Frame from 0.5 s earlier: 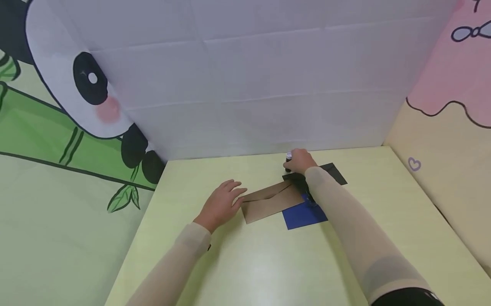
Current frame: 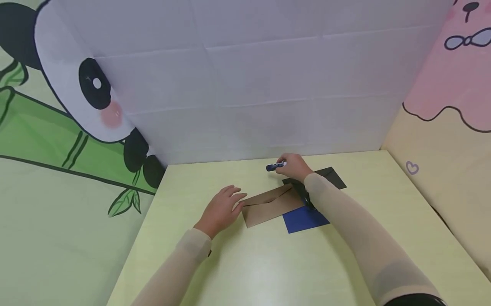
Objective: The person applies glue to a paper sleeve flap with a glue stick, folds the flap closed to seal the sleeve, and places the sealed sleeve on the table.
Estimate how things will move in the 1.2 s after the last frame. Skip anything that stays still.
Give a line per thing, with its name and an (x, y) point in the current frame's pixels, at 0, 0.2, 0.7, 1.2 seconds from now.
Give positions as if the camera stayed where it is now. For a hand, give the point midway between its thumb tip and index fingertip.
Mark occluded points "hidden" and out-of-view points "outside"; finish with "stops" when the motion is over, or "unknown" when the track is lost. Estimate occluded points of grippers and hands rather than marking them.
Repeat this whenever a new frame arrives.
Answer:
blue and white glue stick: (276, 166) (272, 172) (265, 181) (266, 181)
right hand: (270, 167) (266, 173) (261, 183) (261, 183)

